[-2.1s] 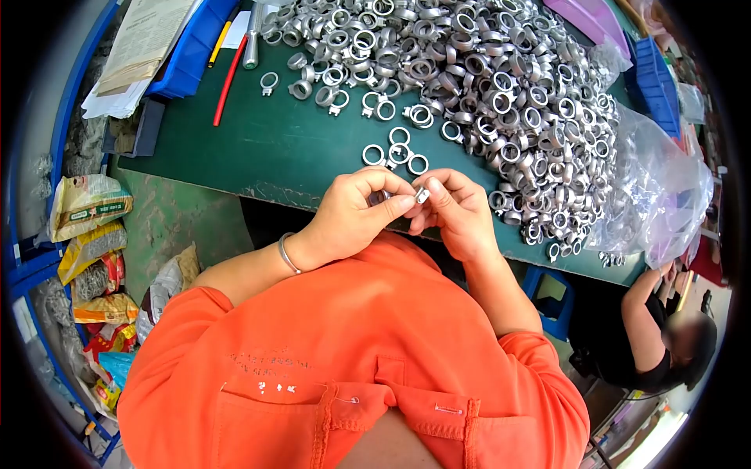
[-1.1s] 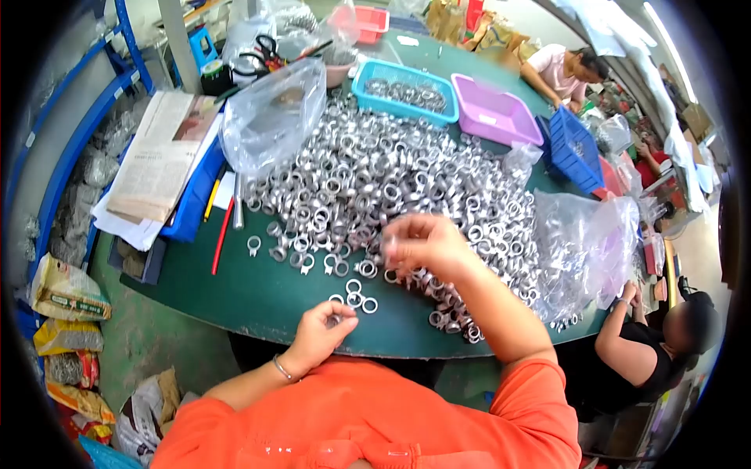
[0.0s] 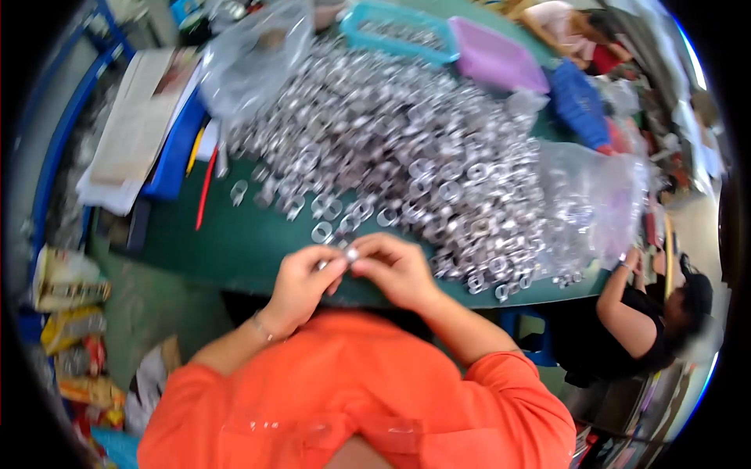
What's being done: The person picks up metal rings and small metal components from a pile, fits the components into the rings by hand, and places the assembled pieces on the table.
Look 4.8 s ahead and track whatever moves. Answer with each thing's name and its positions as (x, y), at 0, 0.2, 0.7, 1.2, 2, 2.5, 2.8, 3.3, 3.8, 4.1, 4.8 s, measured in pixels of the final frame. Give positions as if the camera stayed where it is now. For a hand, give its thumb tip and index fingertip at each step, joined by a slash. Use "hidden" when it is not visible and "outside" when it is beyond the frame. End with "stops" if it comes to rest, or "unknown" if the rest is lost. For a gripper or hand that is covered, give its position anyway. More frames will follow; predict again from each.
silver metal ring: (350, 253) (351, 262) (358, 269) (363, 268) (357, 266) (332, 270) (317, 272) (323, 284) (328, 291) (329, 293) hidden
silver metal ring: (341, 242) (341, 242) (341, 242) (341, 242) (341, 242) (344, 244) (345, 261) (353, 270) (353, 265) (350, 265) (328, 286)
silver metal ring: (343, 227) (343, 227) (343, 227) (343, 227) (343, 227) (343, 227) (343, 227) (343, 227) (343, 227) (343, 227) (347, 258)
left hand: (341, 262)/(346, 264) (341, 268)/(347, 268) (350, 283)/(351, 277) (343, 273)/(343, 268) (332, 261)/(346, 266) (332, 260)/(334, 261) (340, 266)/(342, 267) (348, 278)/(345, 274) (335, 262)/(348, 269) stops
right hand: (356, 266)/(355, 260) (356, 275)/(356, 268) (374, 259)/(363, 253) (367, 279)/(374, 249) (360, 278)/(367, 265) (359, 250)/(355, 245) (354, 273)/(355, 267) (362, 267)/(356, 255) (362, 279)/(372, 252) (361, 275)/(366, 256) (352, 269)/(356, 267)

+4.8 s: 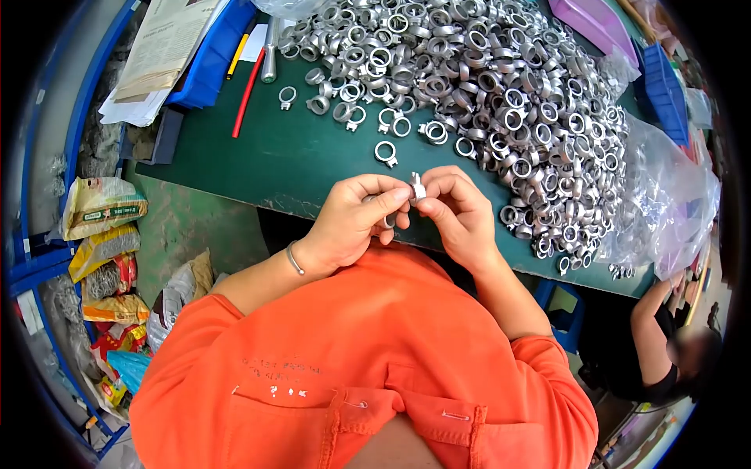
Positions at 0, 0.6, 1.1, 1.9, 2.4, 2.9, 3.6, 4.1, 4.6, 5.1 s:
silver metal ring: (418, 188) (424, 202) (390, 218) hidden hidden hidden hidden hidden hidden hidden
silver metal ring: (434, 130) (434, 130) (429, 143) (422, 203) (393, 216) hidden hidden hidden hidden hidden
silver metal ring: hidden hidden hidden (419, 160) (419, 160) (420, 193) (430, 206) (413, 193) (370, 186) (367, 188)
silver metal ring: (385, 151) (385, 151) (385, 151) (385, 151) (385, 151) (385, 151) (385, 151) (385, 151) (383, 150) (404, 176)
left hand: (402, 191)/(409, 195) (412, 211)/(415, 199) (395, 187)/(401, 197) (412, 216)/(412, 208) (384, 198)/(403, 200) (342, 200)/(354, 203) (328, 246)/(324, 243) (401, 190)/(407, 171) (365, 183)/(372, 164) (386, 183)/(387, 193)
right hand: (419, 202)/(425, 200) (430, 206)/(437, 199) (437, 163)/(439, 153) (432, 193)/(423, 185) (438, 202)/(428, 198) (431, 203)/(438, 188) (436, 216)/(454, 194) (418, 211)/(445, 183) (394, 155)/(393, 138) (406, 185)/(407, 169)

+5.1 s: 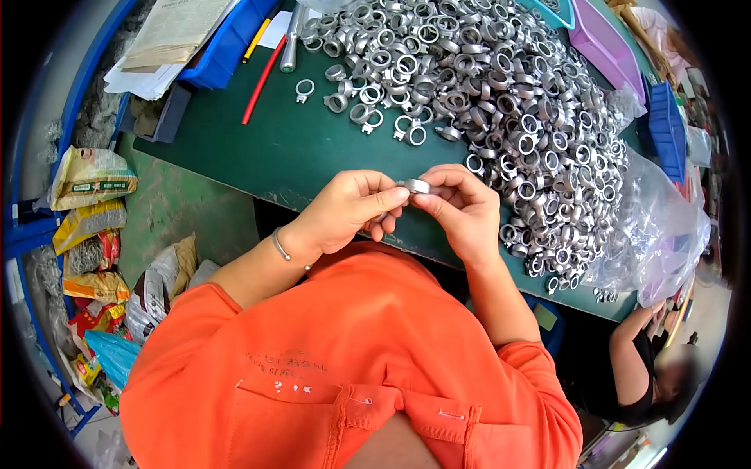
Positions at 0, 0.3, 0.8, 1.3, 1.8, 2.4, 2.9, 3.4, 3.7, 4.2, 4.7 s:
silver metal ring: (417, 186) (416, 190) (402, 193) hidden hidden hidden hidden hidden hidden hidden hidden
silver metal ring: (417, 135) (417, 135) (417, 135) (411, 166) (427, 188) (386, 204) hidden hidden hidden hidden hidden
silver metal ring: (448, 132) (448, 132) (448, 132) (448, 132) (448, 132) (443, 136) (419, 178) (432, 186) (396, 202) hidden hidden
silver metal ring: (404, 124) (404, 124) (404, 124) (404, 124) (404, 124) (404, 124) (404, 124) (404, 124) (404, 124) (408, 171) (421, 191)
left hand: (401, 192)/(400, 201) (410, 198)/(412, 199) (386, 168)/(406, 173) (403, 174)/(404, 168) (414, 199)/(416, 188) (403, 182)/(406, 185) (416, 193)/(415, 186) (412, 193)/(414, 184) (394, 178)/(410, 184) (393, 179)/(395, 177) (410, 205)/(409, 201)
right hand: (419, 195)/(422, 180) (433, 197)/(434, 182) (412, 199)/(411, 181) (417, 184)/(417, 173) (437, 178)/(426, 170) (452, 149)/(453, 138) (434, 193)/(444, 178) (436, 194)/(436, 171) (424, 176)/(418, 164) (414, 181)/(414, 181) (439, 191)/(428, 193)

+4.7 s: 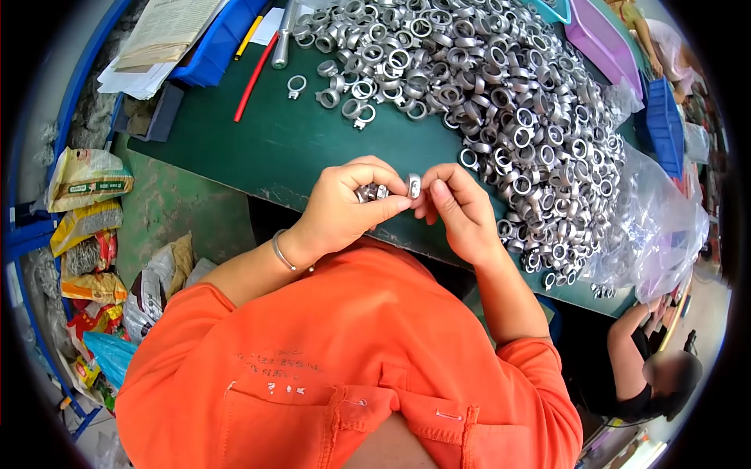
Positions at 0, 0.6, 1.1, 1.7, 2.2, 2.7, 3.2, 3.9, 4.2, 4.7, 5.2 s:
silver metal ring: (414, 186) (371, 212) (338, 221) hidden hidden hidden hidden hidden hidden hidden hidden
silver metal ring: hidden hidden hidden (440, 201) (438, 225) (440, 219) (440, 214) (437, 214) (436, 221) (438, 216) (436, 208)
left hand: (403, 201)/(402, 196) (374, 179)/(383, 184) (349, 219)/(358, 220) (381, 185)/(388, 187) (357, 262)/(366, 250) (434, 228)/(440, 202) (432, 225)/(440, 193) (426, 219)/(436, 199) (428, 221)/(438, 207) (436, 231)/(446, 204) (429, 206)/(437, 194)
right hand: (432, 185)/(421, 188) (350, 121)/(332, 107) (370, 177)/(356, 152) (448, 207)/(457, 199) (444, 222)/(451, 219) (448, 235)/(467, 210) (439, 229)/(455, 208) (435, 230)/(446, 217) (434, 231)/(442, 222) (436, 231)/(446, 222) (463, 213)/(451, 211)

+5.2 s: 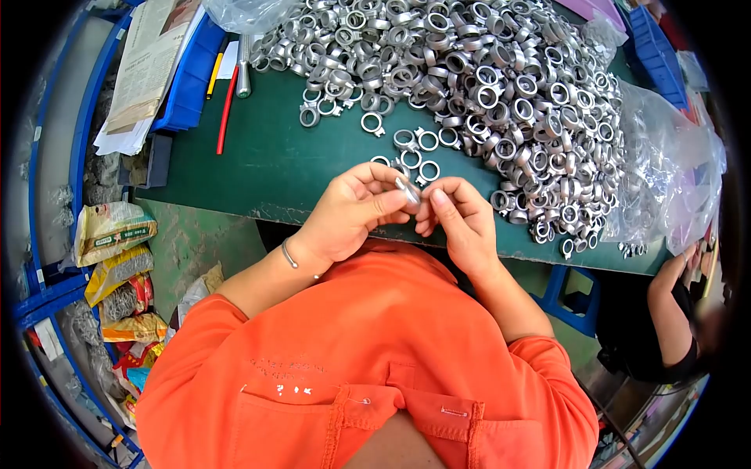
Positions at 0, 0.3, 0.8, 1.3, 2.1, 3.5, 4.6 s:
silver metal ring: (407, 193) (412, 199) (388, 191) (365, 183) (376, 206) (386, 220) (373, 207)
silver metal ring: (429, 170) (429, 170) (429, 170) (433, 179) (421, 199) hidden hidden
silver metal ring: hidden hidden (420, 193) (420, 232) (420, 232) (427, 214) hidden
silver metal ring: (427, 140) (427, 140) (427, 140) (427, 140) (427, 140) (427, 140) (419, 198)
left hand: (397, 193)/(406, 179) (408, 212)/(409, 184) (391, 179)/(404, 170) (387, 181)/(393, 175) (406, 206)/(408, 200) (415, 224)/(420, 214) (407, 211)/(407, 206)
right hand: (438, 193)/(427, 193) (437, 191)/(424, 193) (415, 214)/(429, 195) (431, 191)/(438, 169) (434, 187)/(424, 175) (434, 220)/(430, 205) (428, 207)/(427, 201)

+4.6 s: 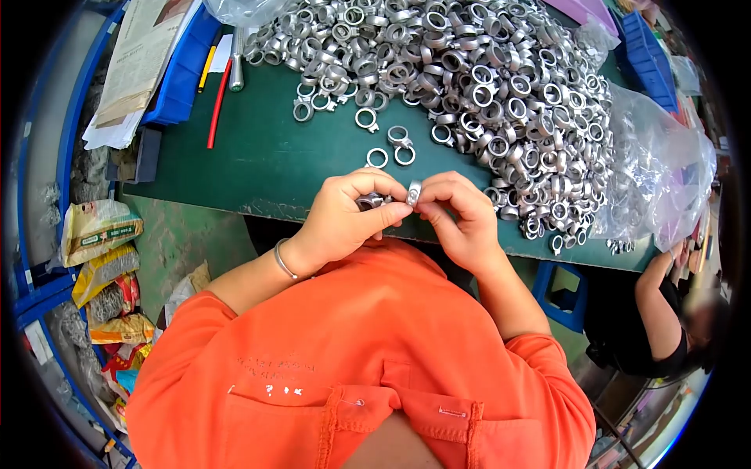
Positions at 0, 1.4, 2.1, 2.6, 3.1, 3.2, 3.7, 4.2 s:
silver metal ring: (398, 135) (423, 183) (419, 195) (402, 198) (399, 196) (398, 196) (398, 197) (403, 200)
left hand: (403, 206)/(403, 201) (368, 185)/(387, 191) (383, 257)/(389, 255) (392, 214)/(390, 200) (384, 206)/(386, 183) (382, 204)/(386, 180) (383, 206)/(387, 182) (390, 211)/(392, 196)
right hand: (424, 202)/(422, 197) (428, 195)/(421, 189) (421, 213)/(429, 177) (403, 217)/(423, 182) (399, 215)/(425, 182) (398, 215)/(423, 183) (398, 215)/(422, 187) (408, 207)/(428, 190)

